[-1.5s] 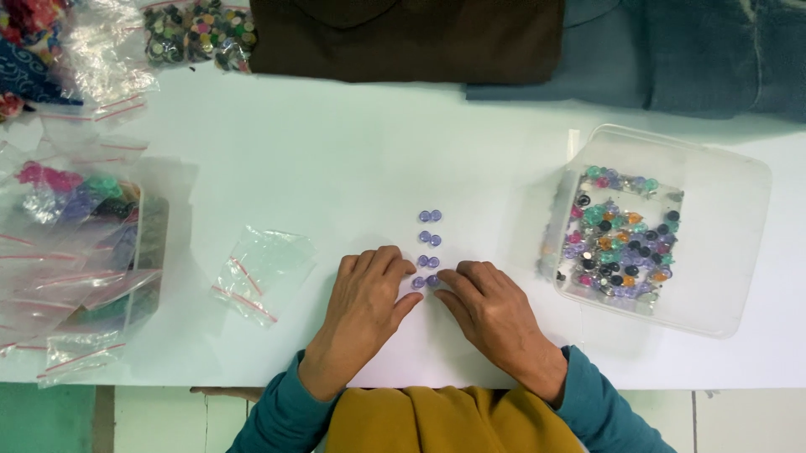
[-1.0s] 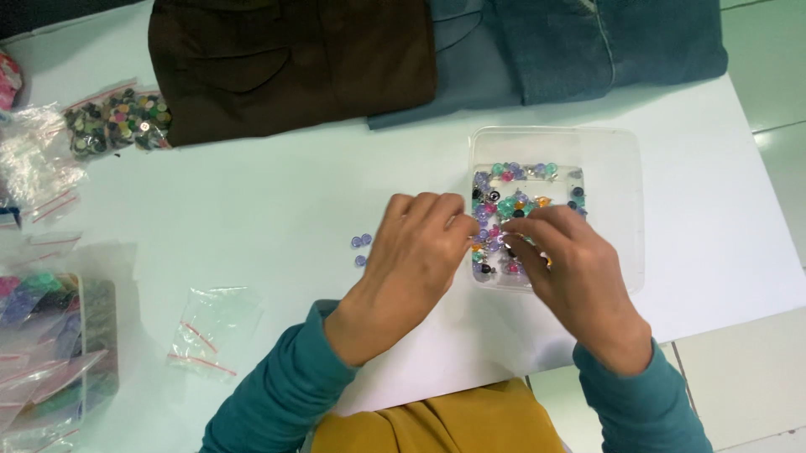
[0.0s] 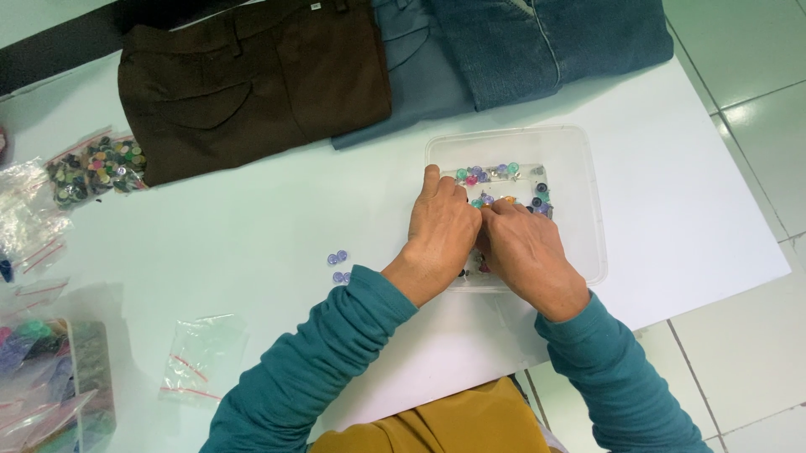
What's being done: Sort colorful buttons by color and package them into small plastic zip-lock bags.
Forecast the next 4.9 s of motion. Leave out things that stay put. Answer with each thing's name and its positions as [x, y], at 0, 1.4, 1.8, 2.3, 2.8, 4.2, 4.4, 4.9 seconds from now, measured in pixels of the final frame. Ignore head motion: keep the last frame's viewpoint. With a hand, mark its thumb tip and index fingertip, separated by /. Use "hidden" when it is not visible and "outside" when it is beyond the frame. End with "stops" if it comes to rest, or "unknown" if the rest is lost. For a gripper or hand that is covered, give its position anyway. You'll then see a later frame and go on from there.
purple button: hidden [354, 341] [346, 340] hidden hidden hidden [341, 355] [341, 355]
left hand: [457, 227]/[456, 223] [316, 346]/[315, 339] [329, 348]/[320, 340] [260, 368]/[261, 363] [318, 356]/[318, 349] [365, 315]/[370, 302] [262, 354]/[263, 340] [168, 426]/[162, 413]
right hand: [489, 240]/[484, 228] [354, 340]/[355, 336] [346, 336]/[350, 333] [337, 347]/[336, 346] [341, 346]/[341, 343] [410, 302]/[403, 303] [317, 351]/[306, 346] [248, 367]/[240, 369]

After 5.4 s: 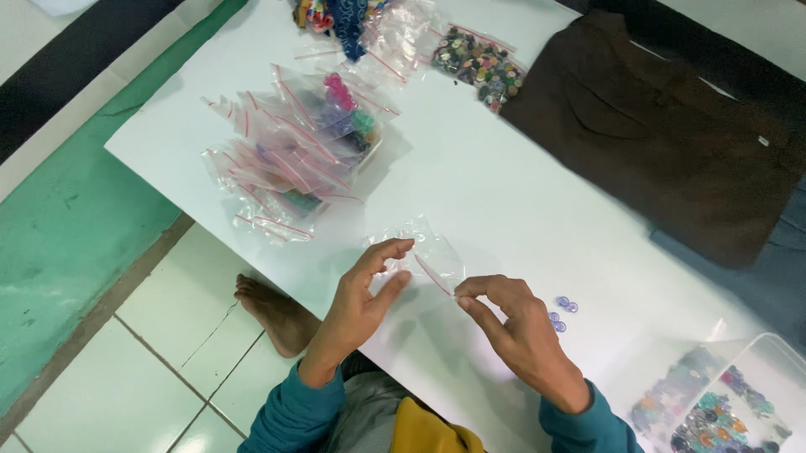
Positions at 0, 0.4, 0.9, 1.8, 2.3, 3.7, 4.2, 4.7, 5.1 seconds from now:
pair of purple buttons: [555, 322] [555, 322] [555, 322] [555, 322] [555, 322] hidden [589, 314] hidden hidden
pair of purple buttons: [544, 336] [544, 336] [544, 336] [544, 336] [544, 336] [544, 336] [544, 336] [544, 336] [564, 333]
small clear zip-lock bag: [440, 264] [560, 298] [592, 306] [563, 305] [564, 285] [560, 289] stops
left hand: [405, 274]/[411, 244] [554, 309]/[551, 308] [598, 321]/[580, 308] [571, 342]/[602, 298] [568, 321]/[596, 275] [561, 321]/[590, 277] [561, 324]/[590, 281] [560, 327]/[591, 283] [555, 328]/[586, 283]
right hand: [465, 302]/[455, 299] [582, 339]/[573, 321] [604, 332]/[615, 316] [581, 336]/[583, 328] [593, 312]/[596, 297] [567, 322]/[571, 307] [592, 319]/[598, 305] [604, 328]/[610, 311] [548, 335]/[548, 322]

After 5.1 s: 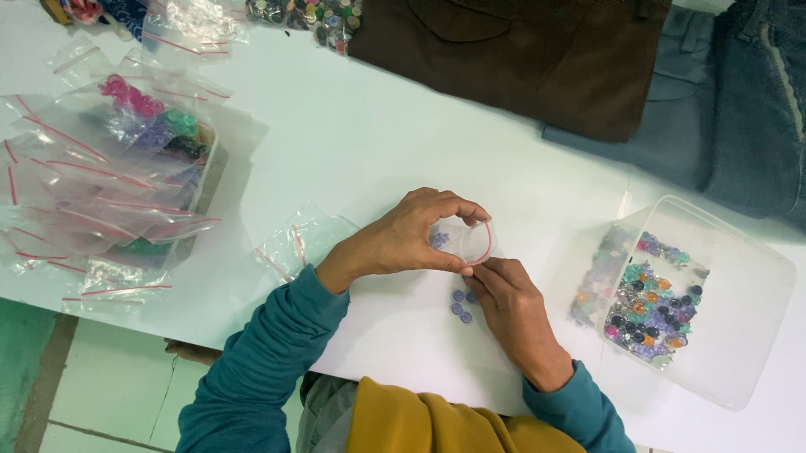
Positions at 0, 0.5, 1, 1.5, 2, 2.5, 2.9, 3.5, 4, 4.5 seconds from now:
pair of purple buttons: [488, 272] [509, 260] hidden hidden hidden hidden hidden hidden hidden hidden
pair of purple buttons: [463, 296] [463, 296] [463, 296] [457, 304] [495, 260] hidden hidden hidden hidden hidden
small clear zip-lock bag: [461, 239] [461, 242] [460, 242] [461, 244] [461, 246] [462, 246] [463, 246] [463, 247] [483, 235] [507, 232]
left hand: [467, 277]/[484, 218] [469, 281]/[488, 226] [467, 279]/[487, 224] [469, 278]/[485, 223] [469, 285]/[490, 231] [468, 279]/[488, 231] [468, 282]/[488, 233] [474, 288]/[491, 228] [476, 204]/[511, 212] [494, 262]/[495, 241]
right hand: [472, 278]/[468, 266] [510, 267]/[510, 250] [506, 280]/[504, 265] [461, 296]/[454, 287] [497, 267]/[495, 249] [472, 314]/[472, 287] [457, 326]/[453, 308] [521, 249]/[518, 233] [479, 258]/[476, 244] [508, 247]/[504, 243]

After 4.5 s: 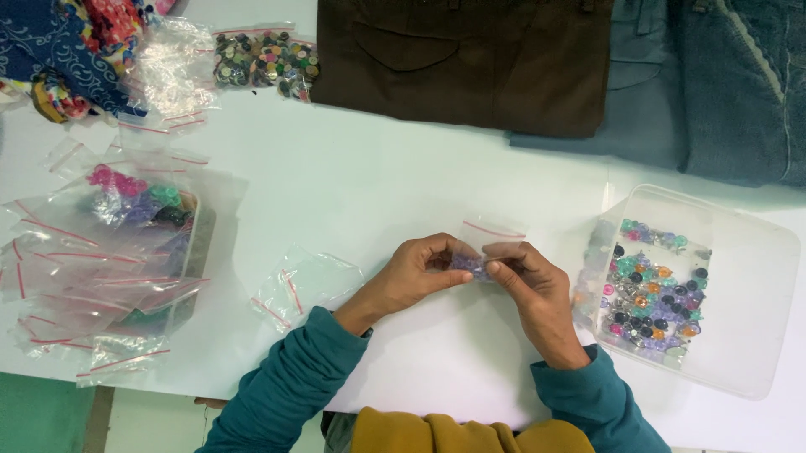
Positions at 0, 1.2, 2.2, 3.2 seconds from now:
left hand: [476, 281]/[476, 259] [477, 267]/[469, 267] [478, 271]/[469, 272] [483, 283]/[475, 283]

